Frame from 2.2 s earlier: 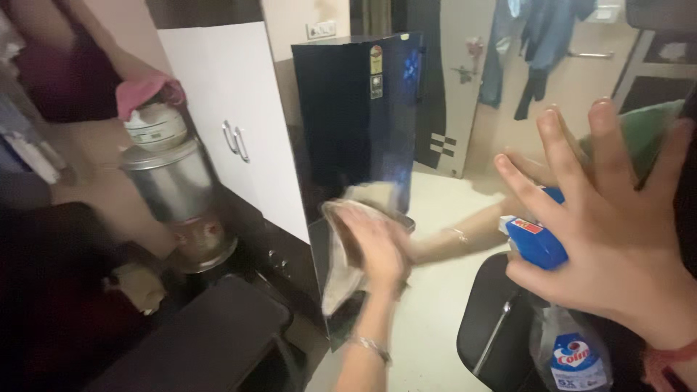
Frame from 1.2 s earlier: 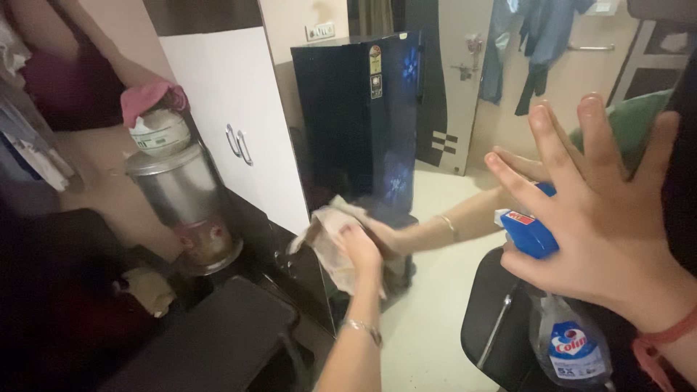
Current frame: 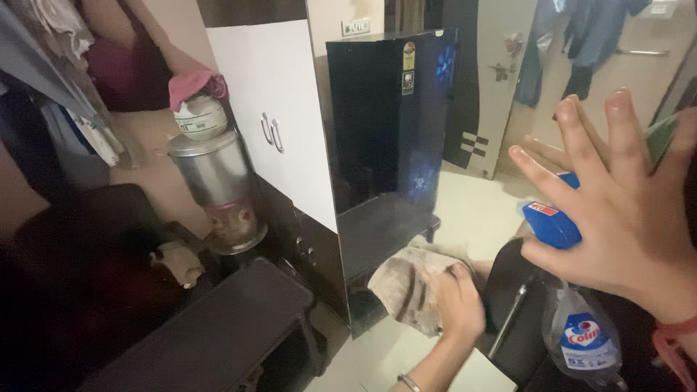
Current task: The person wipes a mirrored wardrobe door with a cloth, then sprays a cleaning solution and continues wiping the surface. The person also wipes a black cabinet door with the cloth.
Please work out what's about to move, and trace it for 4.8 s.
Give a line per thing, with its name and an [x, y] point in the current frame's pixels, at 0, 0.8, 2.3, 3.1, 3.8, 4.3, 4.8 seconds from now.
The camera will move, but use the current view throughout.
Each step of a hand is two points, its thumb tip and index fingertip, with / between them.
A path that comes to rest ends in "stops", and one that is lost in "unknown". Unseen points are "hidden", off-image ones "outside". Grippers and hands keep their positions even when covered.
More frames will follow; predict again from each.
beige cleaning cloth: [412, 287] [337, 246] [438, 304] [419, 298] outside [567, 388] outside
clear Colin spray bottle with blue nozzle: [575, 305] [571, 307] [582, 318] outside outside outside outside
left hand: [453, 266]/[450, 271] [369, 218]/[368, 218] [449, 259]/[442, 263] [307, 282]/[371, 230] outside outside outside/[382, 389]
right hand: [528, 240]/[518, 153] [522, 243]/[510, 159] [519, 242]/[510, 156] outside/[514, 305] [517, 376]/[503, 339] [618, 355]/[551, 302] outside/[555, 282]

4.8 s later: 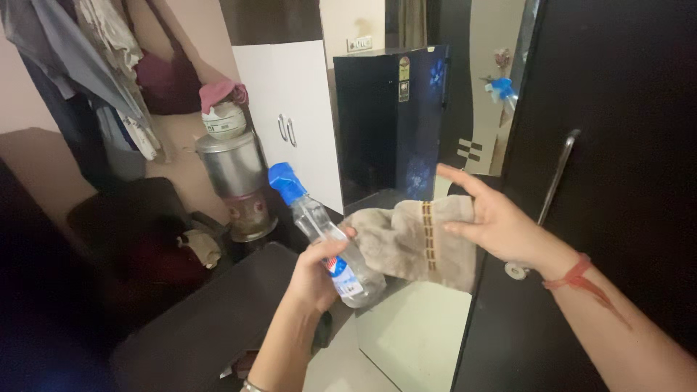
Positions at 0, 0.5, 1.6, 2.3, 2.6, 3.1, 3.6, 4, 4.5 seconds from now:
beige cleaning cloth: [414, 242] [413, 267] [427, 238] [442, 228] [441, 220] [410, 186] [366, 203] [406, 191] [405, 201]
clear Colin spray bottle with blue nozzle: [327, 240] [334, 258] [363, 261] [377, 232] [396, 216] [488, 183] [472, 205] [468, 190] [463, 192]
left hand: [341, 246]/[352, 235] [357, 280]/[355, 258] [395, 284]/[393, 264] [395, 251]/[408, 232] [412, 239]/[419, 232] [418, 184]/[404, 185] [375, 210]/[363, 203] [427, 193]/[403, 180] [420, 201]/[393, 189]
right hand: [444, 226]/[435, 171] [456, 240]/[467, 245] [457, 233]/[439, 222] [461, 223]/[450, 182] [445, 202]/[445, 172] [474, 157]/[461, 140] [457, 194]/[466, 162] [453, 180]/[460, 129] [452, 179]/[461, 128]

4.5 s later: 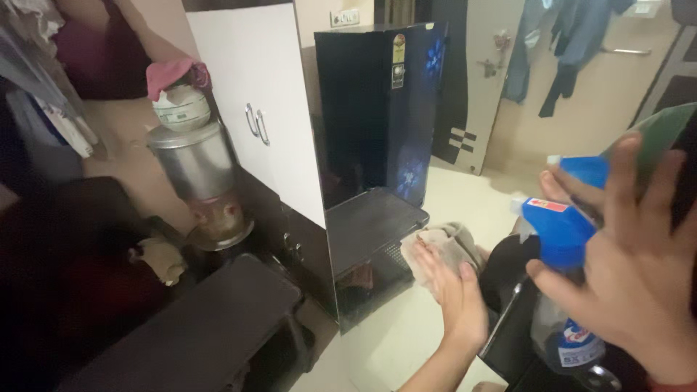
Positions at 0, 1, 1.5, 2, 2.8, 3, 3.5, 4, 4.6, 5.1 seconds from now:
beige cleaning cloth: [433, 257] [335, 189] [374, 176] [486, 198] [329, 220] [319, 219] [340, 207] [354, 254] [397, 331] [413, 367]
clear Colin spray bottle with blue nozzle: [564, 296] [583, 309] [592, 314] [612, 336] [648, 326] [634, 359] [618, 381] outside outside outside
left hand: [456, 260]/[414, 238] [349, 183]/[329, 179] [398, 190]/[367, 169] [509, 235]/[500, 183] [333, 201]/[323, 197] [328, 209]/[310, 201] [346, 196]/[329, 178] [364, 252]/[347, 229] [405, 335]/[390, 308] [416, 364]/[406, 339]
right hand: [536, 264]/[557, 179] [536, 277]/[566, 192] [550, 284]/[572, 200] [569, 303]/[589, 205] [598, 279]/[614, 227] [584, 288]/[587, 269] [580, 305]/[585, 300] [562, 379]/[542, 376] outside outside

